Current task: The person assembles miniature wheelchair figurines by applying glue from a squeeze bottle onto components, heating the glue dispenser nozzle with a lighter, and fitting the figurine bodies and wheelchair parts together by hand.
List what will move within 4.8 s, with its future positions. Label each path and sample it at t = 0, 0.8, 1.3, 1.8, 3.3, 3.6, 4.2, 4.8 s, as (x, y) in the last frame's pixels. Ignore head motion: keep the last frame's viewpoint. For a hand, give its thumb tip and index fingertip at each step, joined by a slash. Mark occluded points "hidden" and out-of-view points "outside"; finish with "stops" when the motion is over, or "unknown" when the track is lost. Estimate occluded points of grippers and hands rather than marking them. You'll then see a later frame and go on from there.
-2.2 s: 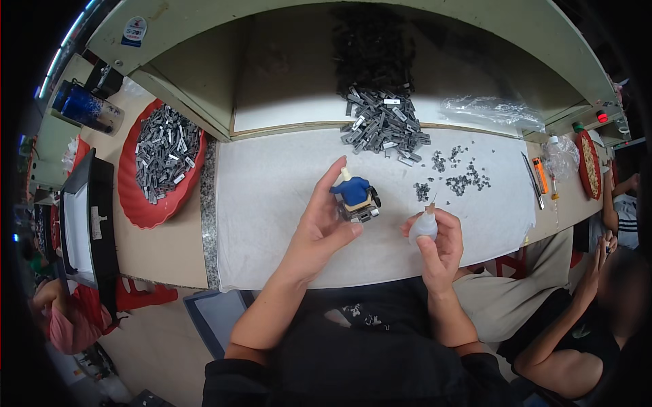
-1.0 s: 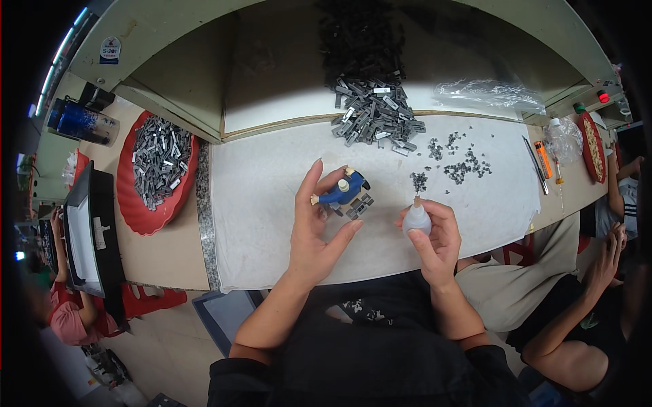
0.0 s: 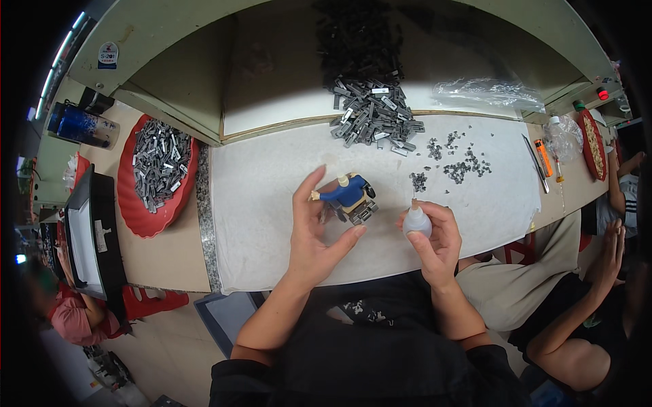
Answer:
blue wheelchair figurine: (350, 197) (344, 193) (339, 190) (343, 192) (242, 163) (249, 148) (256, 171) (256, 171)
translucent glue squeeze bottle: (417, 221) (452, 208) (425, 224) (414, 227) (345, 203) (356, 202) stops
left hand: (364, 230)/(325, 173) (354, 223)/(319, 174) (349, 217)/(304, 163) (348, 219)/(318, 169) (260, 186)/(213, 138) (257, 170)/(230, 123) (270, 242)/(225, 219) (267, 246)/(230, 227)
right hand: (407, 235)/(414, 207) (444, 219)/(462, 198) (409, 239)/(433, 211) (395, 242)/(422, 216) (343, 213)/(349, 186) (420, 221)/(438, 202) (560, 175)/(570, 173) (573, 142)/(579, 145)

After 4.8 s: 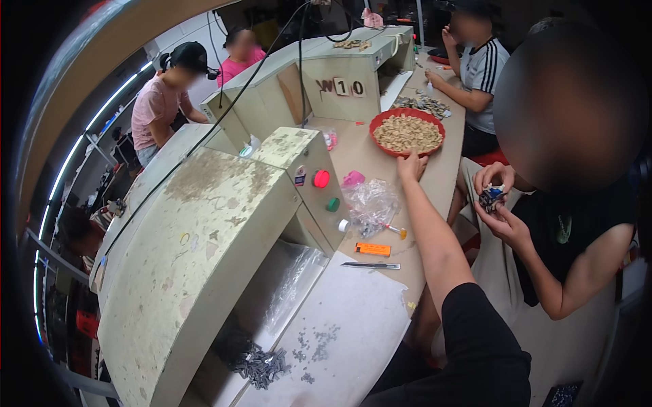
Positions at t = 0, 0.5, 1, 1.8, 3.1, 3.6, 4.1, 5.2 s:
translucent glue squeeze bottle: outside outside outside outside (321, 400) (317, 400) (320, 404) outside
small flat gray plastic piece: hidden hidden hidden hidden (273, 399) outside outside outside
left hand: outside outside outside outside (279, 398)/(276, 397) outside/(305, 401) outside/(303, 406) outside
right hand: (400, 157)/(407, 150) (383, 166)/(389, 157) (407, 215)/(410, 199) outside (326, 405)/(314, 392) (321, 406)/(309, 390) outside/(311, 394) outside/(330, 402)

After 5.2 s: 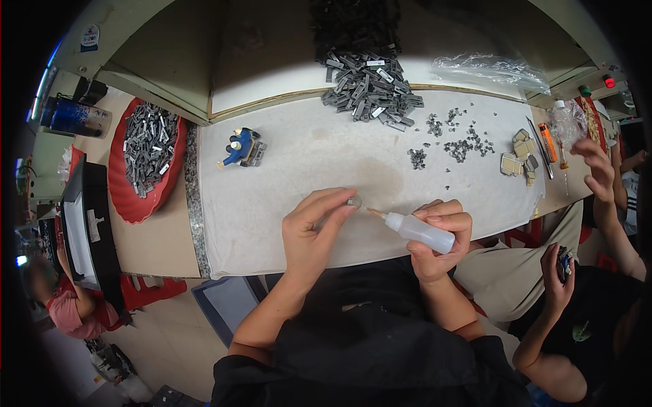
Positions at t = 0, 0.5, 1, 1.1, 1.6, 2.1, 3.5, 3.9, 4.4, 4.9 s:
translucent glue squeeze bottle: (421, 232) (415, 233) (417, 234) (413, 233) (416, 235) hidden (526, 233) (517, 237) (511, 228) (528, 221)
small flat gray plastic piece: (354, 202) (355, 202) (356, 202) (354, 202) (354, 202) (354, 202) (314, 169) (329, 144) stops
blue wheelchair figurine with gray backrest: (564, 265) (564, 265) (564, 265) (564, 265) (564, 265) (564, 265) (564, 265) (564, 265) (541, 211) (556, 238)
right hand: (405, 244)/(435, 221) (396, 245)/(429, 224) stops

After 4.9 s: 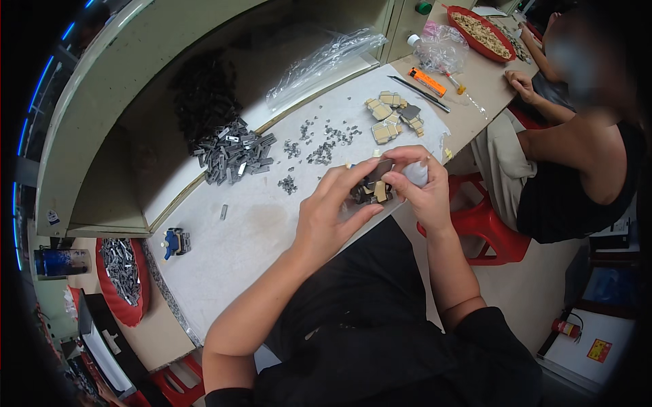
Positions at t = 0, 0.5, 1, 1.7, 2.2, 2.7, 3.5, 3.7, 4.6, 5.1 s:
translucent glue squeeze bottle: (415, 173) (329, 190) (341, 198) (369, 222) (357, 230) (364, 219) (306, 195) (304, 201) (368, 215) (350, 233)
blue wheelchair figurine with gray backrest: (373, 186) (296, 224) (271, 230) (275, 232) (279, 235) (279, 230) (289, 233) (284, 238) stops
left hand: (378, 212)/(370, 160) (324, 232)/(278, 192) (305, 241)/(253, 211) (305, 249)/(250, 215) (309, 253)/(257, 218) (309, 251)/(253, 209) (310, 253)/(277, 209) (306, 256)/(273, 213) (301, 262)/(281, 223) (303, 261)/(284, 223)
right hand: (386, 178)/(388, 157) (304, 204)/(300, 185) (335, 212)/(333, 178) (366, 238)/(377, 197) (351, 248)/(359, 210) (357, 239)/(366, 197) (288, 213)/(291, 191) (284, 222)/(287, 200) (365, 232)/(371, 197) (345, 250)/(352, 213)

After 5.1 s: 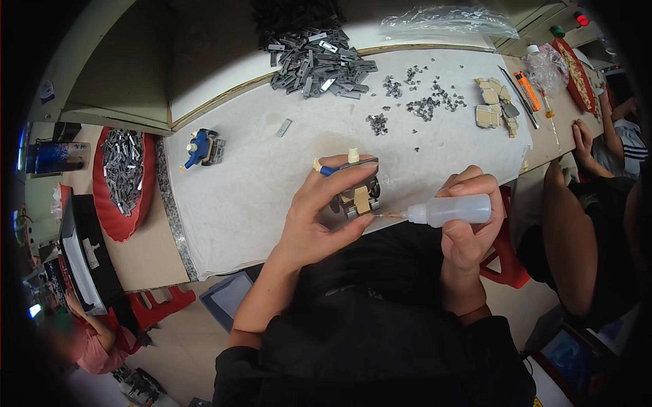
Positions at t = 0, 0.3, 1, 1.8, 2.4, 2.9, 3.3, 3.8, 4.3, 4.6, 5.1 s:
translucent glue squeeze bottle: (451, 211) (446, 207) (426, 180) (325, 200) (383, 226) (395, 253) (397, 250) (395, 251) (395, 251) (392, 249) (387, 246)
blue wheelchair figurine with gray backrest: (356, 188) (353, 188) (332, 161) (346, 138) stops
orange lighter: (528, 91) (528, 91) (528, 91) (526, 89) (487, 202) (440, 216) (439, 216) (436, 214) (435, 215) (434, 214) (461, 202)
left hand: (370, 219)/(371, 168) (369, 219)/(369, 168) (350, 201)/(356, 171) (322, 203)/(324, 165) (395, 235)/(396, 204) (409, 263)/(409, 239) stops
right hand: (442, 227)/(457, 189) (439, 222)/(453, 187) (420, 199)/(440, 171) (524, 90)/(523, 86) (483, 204)/(483, 185) (460, 212)/(429, 221) (458, 209)/(428, 219) (455, 209)/(426, 220) (452, 207)/(428, 220) (450, 206)/(429, 218) (484, 195)/(463, 192)

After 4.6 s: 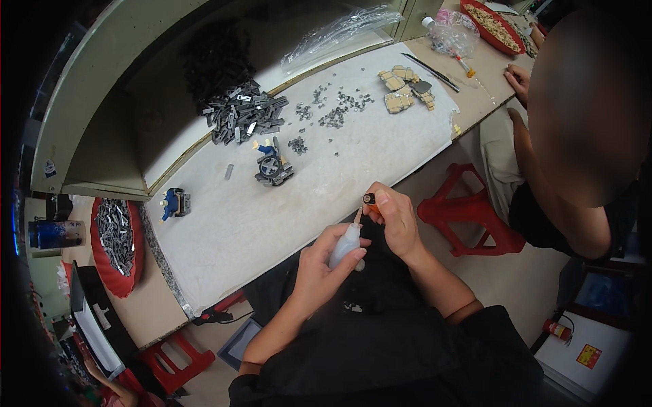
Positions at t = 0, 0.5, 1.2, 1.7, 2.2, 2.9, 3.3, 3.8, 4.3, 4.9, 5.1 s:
translucent glue squeeze bottle: (344, 246) (338, 244) (318, 218) (363, 164) (363, 170) (321, 165) (359, 164) (363, 179) (356, 188) stops
blue wheelchair figurine with gray backrest: (272, 164) (272, 164) (272, 164) (272, 164) (272, 164) (278, 189) (275, 192) stops
orange lighter: (372, 203) (393, 183) (436, 63) stops
right hand: (382, 191)/(372, 210) (409, 168)/(394, 175) (368, 177)/(358, 154) (358, 176)/(356, 155) (355, 175)/(350, 153) (320, 173)/(307, 146) (358, 176)/(354, 145) (367, 188)/(364, 161) (355, 200)/(357, 169) stops

